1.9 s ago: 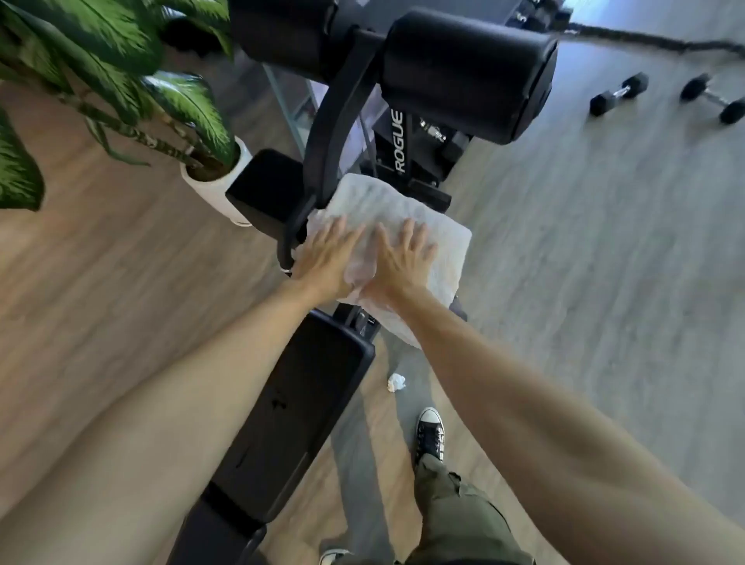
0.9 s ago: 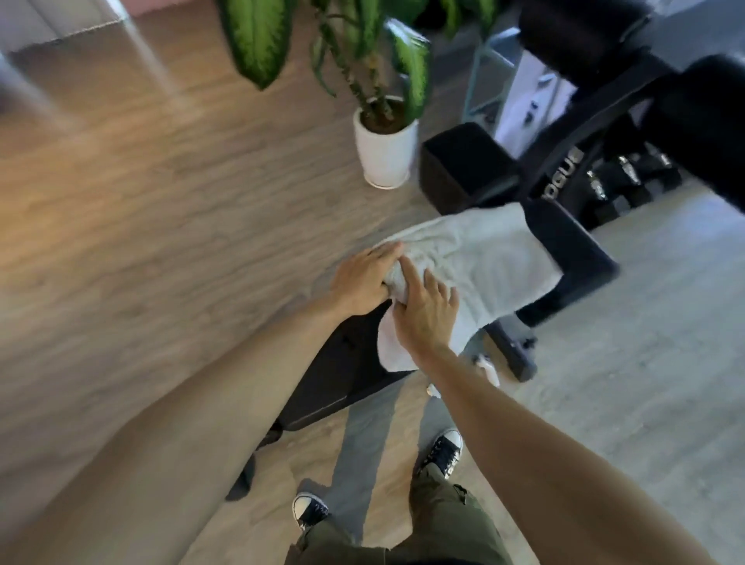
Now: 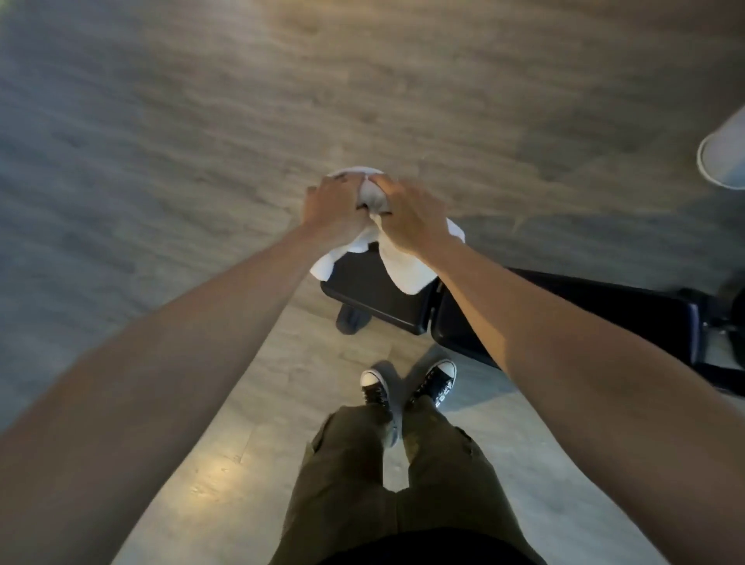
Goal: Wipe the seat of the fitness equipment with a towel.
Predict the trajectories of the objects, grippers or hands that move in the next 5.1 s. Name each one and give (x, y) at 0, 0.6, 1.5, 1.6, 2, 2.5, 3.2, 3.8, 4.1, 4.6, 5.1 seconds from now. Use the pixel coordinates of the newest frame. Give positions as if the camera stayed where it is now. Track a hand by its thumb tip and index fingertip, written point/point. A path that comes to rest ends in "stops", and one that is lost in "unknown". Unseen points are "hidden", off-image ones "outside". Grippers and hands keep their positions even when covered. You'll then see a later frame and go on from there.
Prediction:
white towel: (384, 227) (374, 282) (377, 273) (378, 277) (389, 280) (398, 287) (446, 293) (471, 297) (474, 305) (486, 300) (518, 298)
left hand: (361, 206)/(369, 181) (354, 311)/(350, 284) (375, 275)/(373, 252) (377, 283)/(376, 258) (390, 288)/(390, 264) (396, 314)/(396, 289) (445, 335)/(443, 308) (473, 324)/(474, 295) (472, 344)/(474, 314) (488, 333)/(487, 305) (523, 304)/(530, 277)
right hand: (380, 201)/(369, 173) (357, 314)/(359, 284) (380, 276)/(378, 259) (380, 282)/(379, 265) (395, 293)/(392, 274) (404, 320)/(400, 297) (443, 341)/(446, 319) (476, 325)/(479, 309) (471, 348)/(475, 326) (487, 336)/(489, 317) (525, 307)/(529, 289)

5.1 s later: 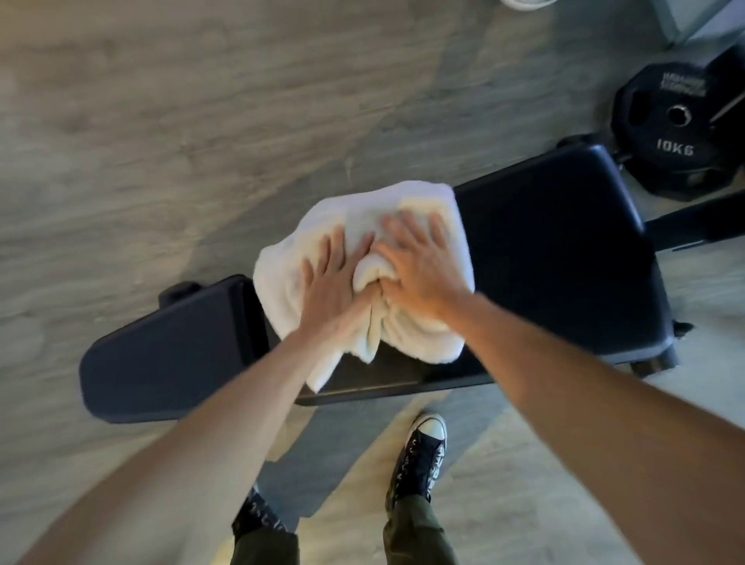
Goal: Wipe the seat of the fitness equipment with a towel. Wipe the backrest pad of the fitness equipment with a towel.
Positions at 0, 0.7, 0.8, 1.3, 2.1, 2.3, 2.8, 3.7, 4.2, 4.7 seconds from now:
white towel: (367, 270) (422, 262) (451, 221) (479, 288) (536, 280) (579, 217) (449, 264) (316, 273) (285, 243) hidden
left hand: (378, 276)/(366, 229) (452, 293)/(434, 240) (463, 239)/(447, 193) (511, 343)/(491, 281) (559, 344)/(553, 278) (605, 265)/(617, 211) (442, 347)/(443, 288) (305, 290)/(305, 277) (268, 112)/(262, 131) unknown
right hand: (384, 278)/(376, 246) (455, 290)/(452, 256) (469, 235)/(465, 210) (506, 344)/(498, 310) (554, 337)/(561, 304) (617, 255)/(622, 238) (433, 347)/(449, 314) (327, 308)/(345, 270) (445, 205)/(474, 210) unknown

